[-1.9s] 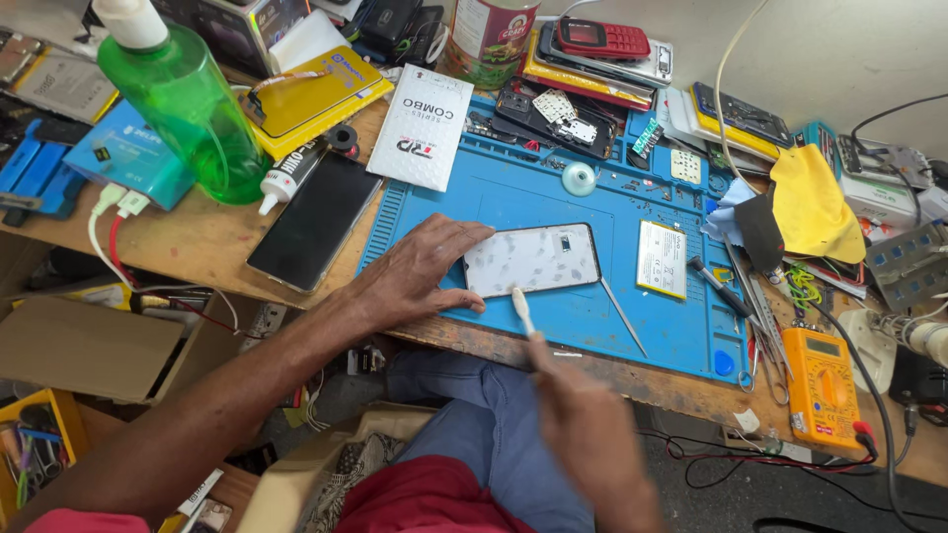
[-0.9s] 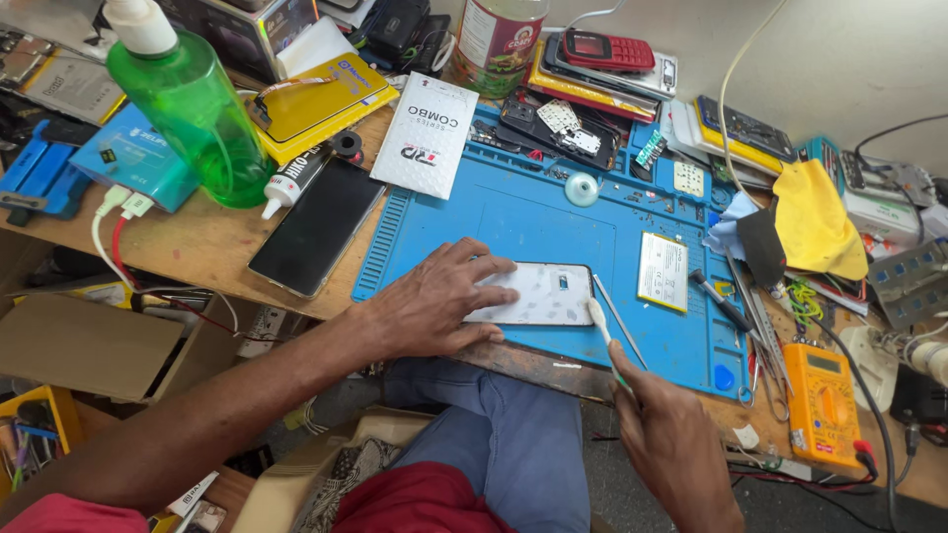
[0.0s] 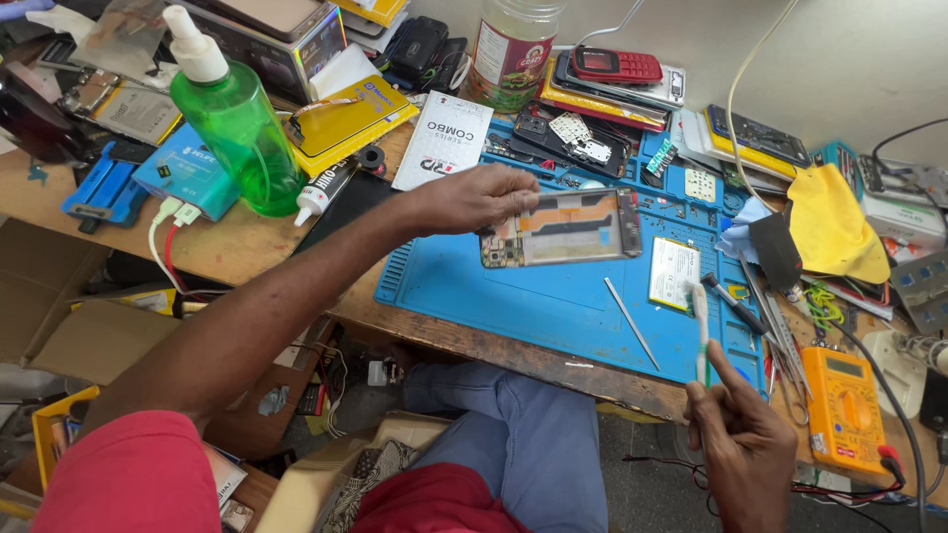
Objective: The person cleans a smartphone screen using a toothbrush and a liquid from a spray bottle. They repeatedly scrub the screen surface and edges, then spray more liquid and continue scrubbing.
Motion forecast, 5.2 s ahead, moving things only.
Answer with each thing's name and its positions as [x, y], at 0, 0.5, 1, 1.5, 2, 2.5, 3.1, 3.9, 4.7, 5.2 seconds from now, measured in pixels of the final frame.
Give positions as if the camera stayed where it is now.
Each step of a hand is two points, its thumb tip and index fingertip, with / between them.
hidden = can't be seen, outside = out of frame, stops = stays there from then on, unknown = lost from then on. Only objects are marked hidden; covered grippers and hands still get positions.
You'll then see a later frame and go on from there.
smartphone with white exposed screen: [560, 227] [532, 319] [510, 303] stops
green and white toothbrush: [704, 360] [704, 358] [607, 389] [608, 390] [557, 322] [552, 310] [550, 303] [542, 283] [557, 272] [536, 292]
left hand: [533, 210]/[525, 220] [497, 274]/[522, 277] [496, 323]/[531, 318] [493, 329]/[531, 323] [495, 330]/[537, 329] [488, 331]/[533, 330] [487, 329]/[532, 327] stops
right hand: [693, 390]/[715, 348] [696, 393]/[709, 340] [613, 436]/[598, 366] [625, 434]/[600, 361] [576, 355]/[550, 293] [567, 339]/[542, 282] [565, 329]/[545, 279] [543, 297]/[525, 259] [553, 293]/[535, 259] [554, 299]/[531, 262]

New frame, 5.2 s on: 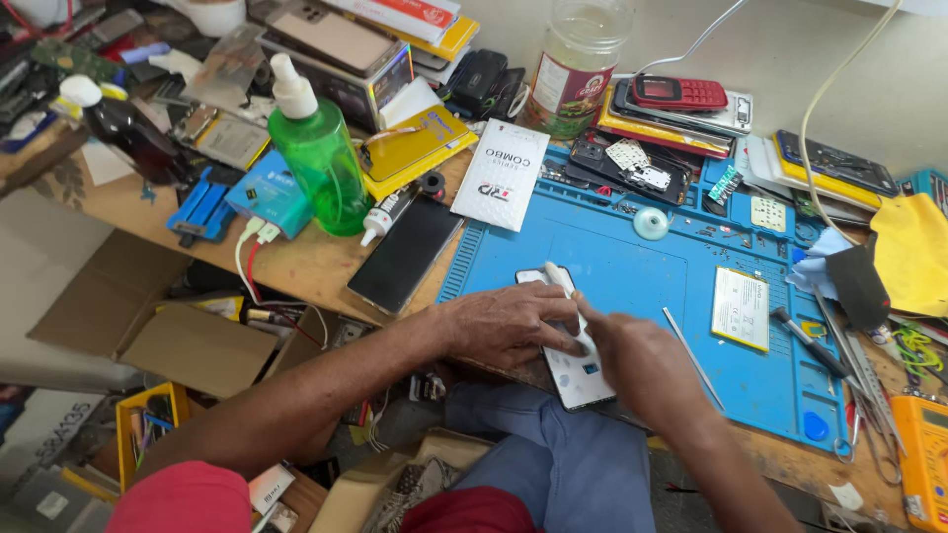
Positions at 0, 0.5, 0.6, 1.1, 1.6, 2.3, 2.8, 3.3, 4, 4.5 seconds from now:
smartphone with white exposed screen: [566, 338] [566, 340] [569, 332] [568, 346] [564, 338] [560, 327] [568, 310] [568, 299] [553, 294] [554, 297]
green and white toothbrush: [590, 321] [604, 316] [600, 299] [595, 327] [639, 317] [653, 323] [721, 411] [722, 395] [648, 334] [647, 335]
left hand: [534, 352]/[585, 357] [536, 354]/[587, 361] [535, 356]/[586, 363] [537, 354]/[585, 361] [537, 357]/[583, 356] [528, 334]/[562, 339] [530, 299]/[554, 310] [583, 328]/[612, 279] [569, 326]/[602, 290] [568, 326]/[601, 287]
right hand: [609, 329]/[586, 290] [616, 332]/[592, 287] [611, 331]/[593, 288] [616, 337]/[592, 303] [637, 341]/[636, 291] [656, 341]/[654, 305] [725, 430]/[718, 389] [702, 404]/[710, 343] [642, 349]/[632, 302] [636, 333]/[628, 290]

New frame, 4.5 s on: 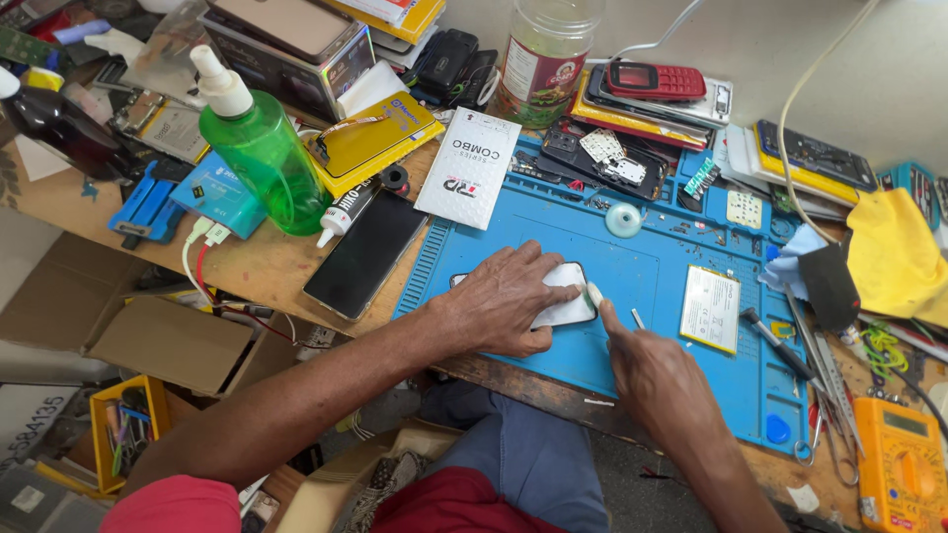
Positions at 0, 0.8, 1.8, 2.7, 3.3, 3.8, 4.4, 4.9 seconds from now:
green and white toothbrush: [618, 339] [611, 313] [633, 364] [671, 350] [737, 361] stops
left hand: [538, 330]/[572, 289] [539, 331]/[573, 290] [534, 329]/[570, 292] [534, 332]/[569, 294] [546, 332]/[573, 290] [550, 313]/[583, 255] [603, 342]/[646, 325] [664, 319]/[660, 316]
right hand: [608, 336]/[601, 291] [606, 318]/[597, 285] [611, 370]/[600, 335] [656, 352]/[654, 315] [670, 384]/[669, 335] [662, 379]/[666, 321] [683, 376]/[686, 315] [731, 401]/[746, 357]

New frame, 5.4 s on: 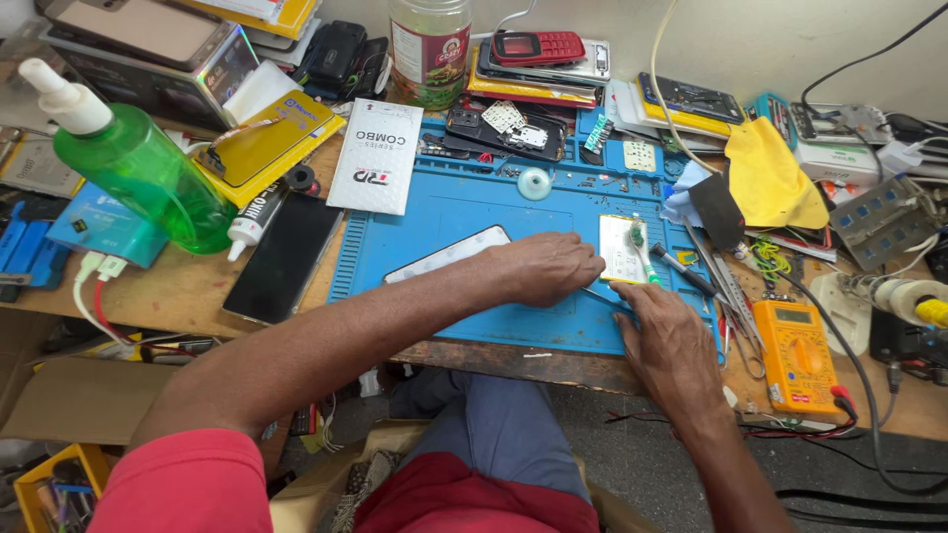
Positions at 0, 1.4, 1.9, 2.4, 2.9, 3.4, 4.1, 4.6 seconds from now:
smartphone with white exposed screen: [450, 256] [454, 275] stops
thin metal pry tool: [607, 299] [550, 256] [546, 260] [546, 251] [534, 258] [539, 258] [547, 268] [548, 265]
left hand: [576, 279]/[578, 274] [481, 301]/[490, 261] [478, 299]/[482, 260] [482, 298]/[484, 256] [477, 300]/[481, 258] [480, 303]/[482, 258] [481, 304]/[491, 255] [478, 302]/[492, 255]
right hand: [620, 321]/[618, 286] [539, 267]/[543, 259] [542, 270]/[547, 257] [541, 268]/[543, 259] stops

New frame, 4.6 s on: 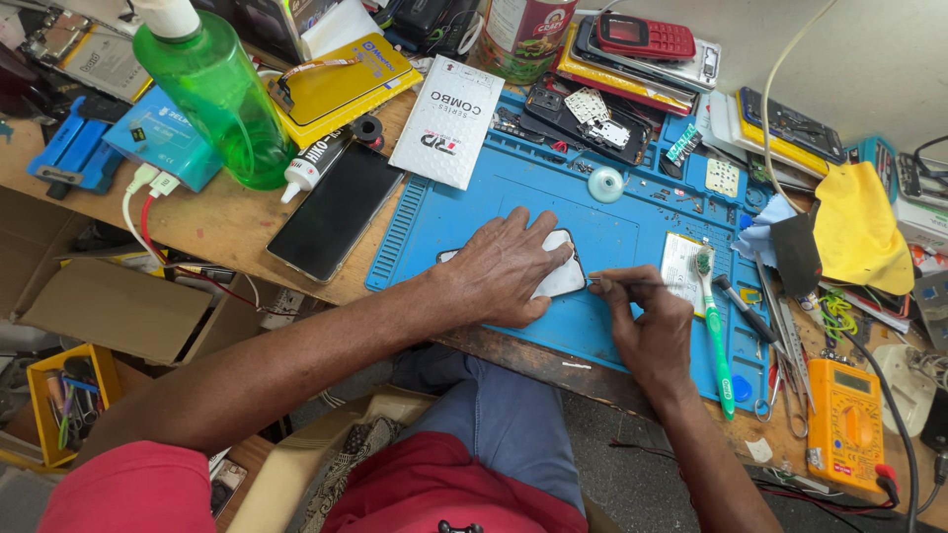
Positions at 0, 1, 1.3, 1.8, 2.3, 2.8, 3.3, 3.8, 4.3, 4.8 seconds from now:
smartphone with white exposed screen: [514, 271] [512, 273] [512, 272] [514, 269] [514, 270] [514, 275] [519, 282] [520, 282] [521, 280] [523, 289]
thin metal pry tool: [635, 284] [636, 288] [633, 290] [629, 288] [632, 276] [665, 277] [665, 271] [649, 269] [645, 277] [654, 274]
left hand: [532, 300]/[556, 253] [543, 314]/[579, 272] [544, 312]/[575, 273] [545, 306]/[570, 275] [541, 298]/[569, 271] [543, 310]/[578, 254] [544, 312]/[556, 238] [547, 314]/[559, 240] [550, 334]/[592, 274] [575, 276]/[575, 277]
right hand: [607, 283]/[610, 275] [604, 288]/[604, 279] [602, 291]/[605, 282] [605, 288]/[606, 280] [604, 282]/[607, 275] [632, 284]/[622, 279] [657, 262]/[626, 263] [632, 264]/[609, 259] [619, 277]/[610, 263] [634, 268]/[621, 258]

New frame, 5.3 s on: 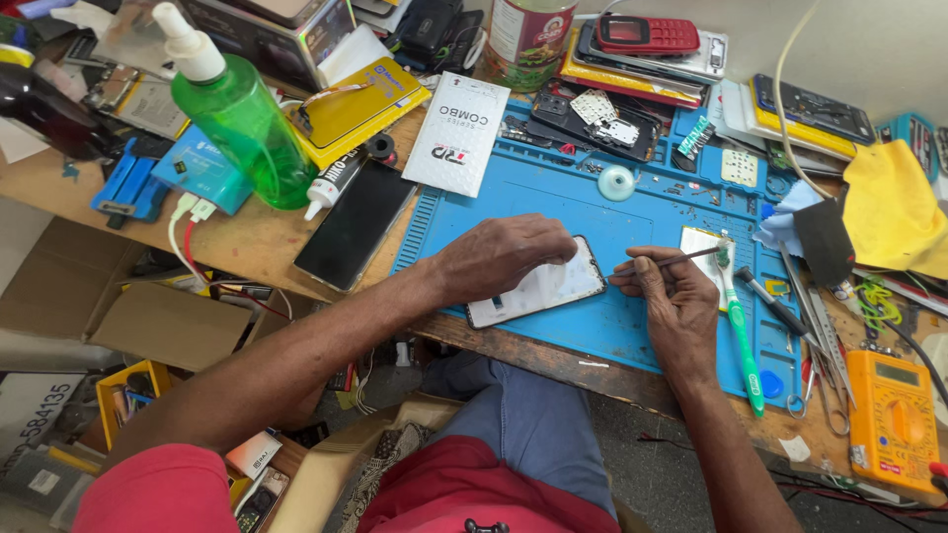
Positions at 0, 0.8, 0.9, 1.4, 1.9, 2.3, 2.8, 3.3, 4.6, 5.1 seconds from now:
smartphone with white exposed screen: [533, 283] [534, 282] [534, 278] [539, 277] [537, 282] [543, 287] [550, 293] [561, 294] [573, 279] [573, 279]
green and white toothbrush: [739, 326] [739, 326] [739, 326] [739, 326] [739, 326] [739, 326] [739, 326] [739, 326] hidden [629, 296]
thin metal pry tool: [664, 262] [615, 252] [615, 249] [744, 282] [692, 327] [687, 291] [737, 299] [698, 303] [681, 317] [681, 317]
thin white screen film: [533, 281] [442, 250] [405, 199] [494, 119] [508, 170] stops
green spray bottle: [240, 124] [240, 124] [240, 124] [240, 124] [240, 124] [240, 124] [240, 124] [240, 124] [254, 119] [367, 170]
left hand: [553, 259]/[562, 251] [445, 207]/[443, 200] [349, 149]/[354, 144] [528, 232]/[516, 165] [494, 321]/[503, 248] [499, 317]/[519, 246] [493, 305]/[512, 244] [545, 333]/[570, 292] [311, 124]/[167, 5] [405, 185]/[328, 48]
right hand: [638, 261]/[627, 254] [603, 253]/[590, 252] [608, 255]/[595, 254] [719, 262]/[703, 254] [666, 314]/[665, 298] [675, 304]/[680, 279] [697, 295]/[712, 289] [655, 297]/[659, 280] unknown

